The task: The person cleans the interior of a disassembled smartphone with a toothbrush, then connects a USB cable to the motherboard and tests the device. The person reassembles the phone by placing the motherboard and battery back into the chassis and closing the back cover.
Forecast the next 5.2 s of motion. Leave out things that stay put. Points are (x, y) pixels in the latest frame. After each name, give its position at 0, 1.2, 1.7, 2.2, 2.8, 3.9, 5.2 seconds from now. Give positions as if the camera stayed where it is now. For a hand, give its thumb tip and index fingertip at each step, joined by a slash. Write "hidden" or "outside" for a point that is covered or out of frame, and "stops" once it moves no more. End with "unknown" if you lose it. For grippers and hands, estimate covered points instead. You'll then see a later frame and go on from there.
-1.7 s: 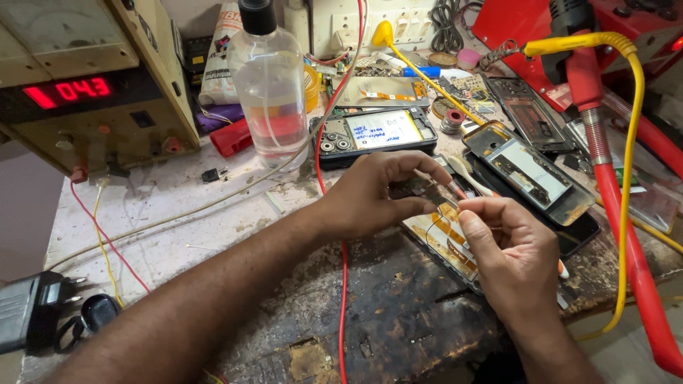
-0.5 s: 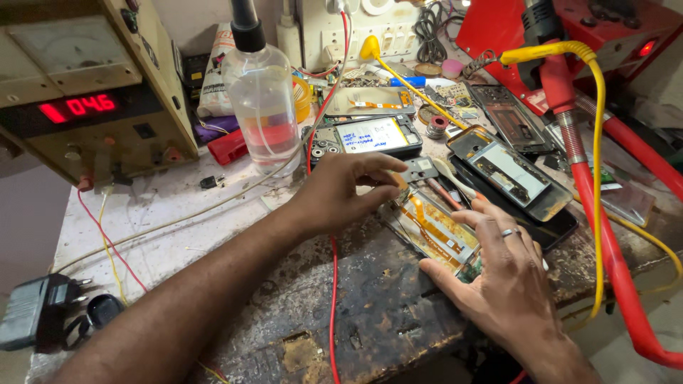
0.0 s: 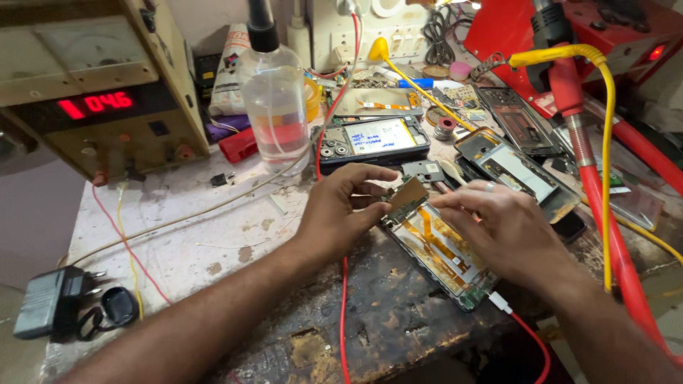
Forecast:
phone motherboard with copper shield: (406, 198) (392, 190) (394, 194) (392, 197) (390, 201) (406, 174) (414, 174)
open smartphone chassis with screen: (440, 250) (440, 250) (440, 250) (440, 250) (421, 244) (421, 226) (427, 220)
left hand: (389, 208)/(395, 178) (375, 195)/(379, 170) (382, 197)/(382, 176) (381, 201)/(383, 178) (383, 208)/(383, 175) (390, 183)/(400, 173) (386, 184)/(406, 181)
right hand: (444, 213)/(438, 202) (426, 214)/(415, 201) (421, 209)/(422, 202) (421, 213)/(421, 204) (411, 232)/(418, 186) (429, 199)/(433, 155) (450, 184)/(444, 155)

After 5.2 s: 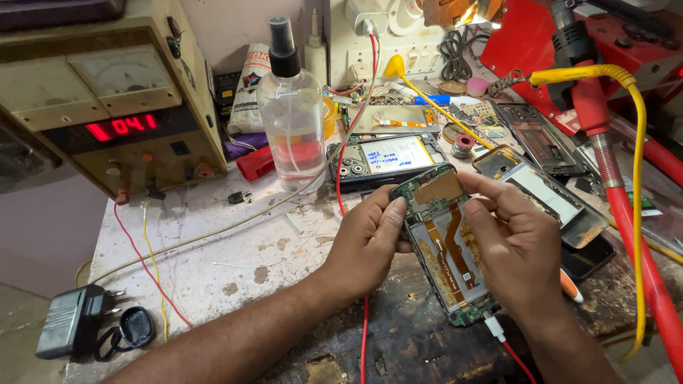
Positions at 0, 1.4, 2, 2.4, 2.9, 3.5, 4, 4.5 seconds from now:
phone motherboard with copper shield: (431, 193) (422, 202) (421, 207) (421, 212) stops
open smartphone chassis with screen: (447, 245) (440, 264) (435, 267) (438, 273) stops
left hand: (402, 203)/(423, 200) (423, 220)/(419, 203) (421, 225)/(415, 208) (426, 232)/(415, 209) (426, 234)/(418, 211) stops
right hand: (468, 204)/(462, 174) (451, 224)/(448, 197) (463, 240)/(472, 220) (455, 238)/(452, 221) (459, 235)/(459, 216) (455, 234)/(457, 214) (456, 236)/(457, 214) (453, 239)/(452, 218)

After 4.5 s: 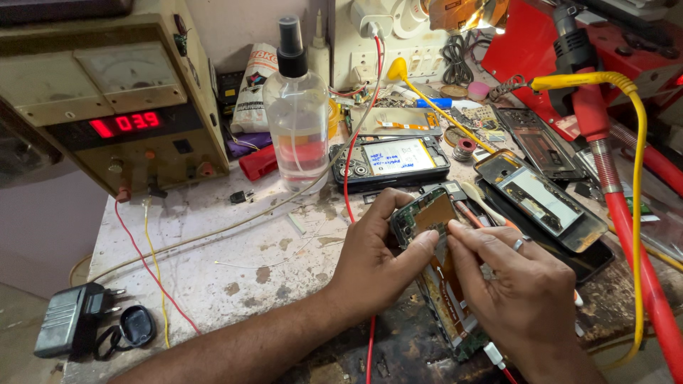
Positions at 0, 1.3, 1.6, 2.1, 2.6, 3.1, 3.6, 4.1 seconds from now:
phone motherboard with copper shield: (427, 217) (415, 204) (416, 207) (414, 213) (414, 229) (408, 235) hidden hidden
open smartphone chassis with screen: (442, 277) (441, 257) (445, 259) (443, 265) (451, 286) (449, 284) (472, 268) (474, 264)
left hand: (432, 238)/(423, 216) (420, 219)/(414, 198) (420, 221)/(416, 197) (414, 224)/(415, 200) (417, 237)/(406, 214) (416, 248)/(421, 226) (437, 248)/(438, 222) (429, 242)/(432, 222)
right hand: (455, 241)/(454, 221) (485, 274)/(481, 244) (436, 327)/(486, 236) (437, 320)/(470, 243) (508, 297)/(524, 258) (449, 338)/(472, 285) (527, 312)/(485, 284) (507, 303)/(492, 286)

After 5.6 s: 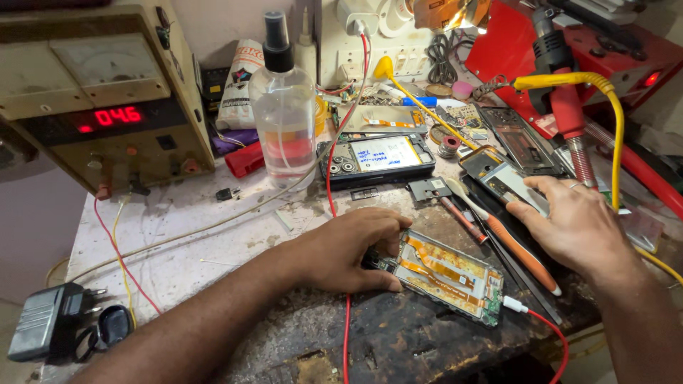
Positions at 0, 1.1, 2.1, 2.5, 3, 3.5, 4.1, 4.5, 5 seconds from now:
phone motherboard with copper shield: (391, 250) hidden hidden hidden hidden hidden (401, 240) stops
open smartphone chassis with screen: (440, 273) (460, 248) (480, 256) (483, 261) (484, 262) (421, 243) (438, 269) (442, 271) (445, 282)
flat phone battery: (516, 190) (516, 190) (516, 190) (516, 190) (516, 190) (516, 190) (516, 190) (517, 188) (537, 180)
left hand: (394, 291)/(382, 256) (417, 220)/(424, 174) (433, 212)/(454, 200) (432, 214)/(454, 206) (446, 230)/(457, 210) (390, 173)/(398, 162) (398, 233)/(399, 216) (397, 236)/(400, 221) (402, 216)/(401, 201)
right hand: (513, 207)/(532, 181) (472, 221)/(447, 205) (543, 208)/(448, 213) (546, 215)/(451, 215) (544, 217)/(457, 213) (459, 279)/(434, 234) (493, 205)/(508, 179) (514, 204)/(537, 175) (536, 185)/(542, 159)

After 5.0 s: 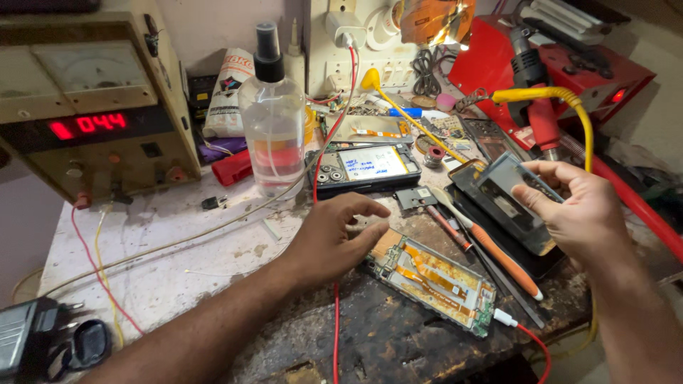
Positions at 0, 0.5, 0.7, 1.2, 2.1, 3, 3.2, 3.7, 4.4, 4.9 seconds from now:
flat phone battery: (519, 190) (458, 252) (456, 256) (454, 254) (465, 257) (473, 268) (478, 267) (469, 275) (473, 276) (444, 281)
left hand: (389, 224)/(389, 210) (435, 247)/(434, 231) (434, 250)/(435, 238) (438, 256)/(433, 246) (424, 223)/(446, 237) (437, 255)/(432, 231) (445, 266)/(440, 234) (445, 251)/(434, 251) (400, 236)/(395, 214) (373, 289)/(376, 250)
right hand: (517, 194)/(522, 169) (468, 262)/(464, 238) (465, 272)/(458, 253) (513, 247)/(465, 238) (474, 268)/(460, 250) (447, 302)/(483, 250) (453, 296)/(492, 252) (454, 299)/(488, 266) (466, 306)/(475, 251) (439, 314)/(444, 271)

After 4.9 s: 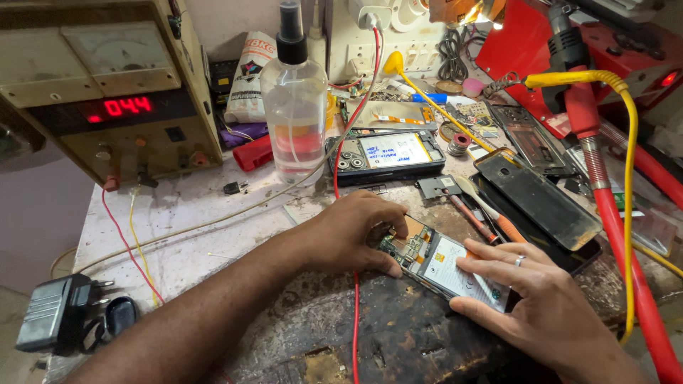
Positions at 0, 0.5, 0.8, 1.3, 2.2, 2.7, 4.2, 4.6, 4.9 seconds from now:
open smartphone chassis with screen: (440, 269) (438, 268) (440, 270) (440, 269) (453, 277) stops
left hand: (392, 278)/(395, 240) (394, 278)/(396, 241) (392, 276)/(397, 239) (394, 275)/(397, 239) (405, 279)/(427, 251) (406, 281)/(432, 250) (404, 282)/(424, 250) (405, 283)/(429, 247) (406, 282)/(429, 250)
right hand: (459, 306)/(465, 262) (476, 297)/(470, 261) (484, 326)/(490, 292) (467, 289)/(469, 270) (439, 235)/(436, 227) (444, 238)/(434, 222) (456, 251)/(436, 229) (455, 245)/(439, 228) (454, 253)/(437, 232)

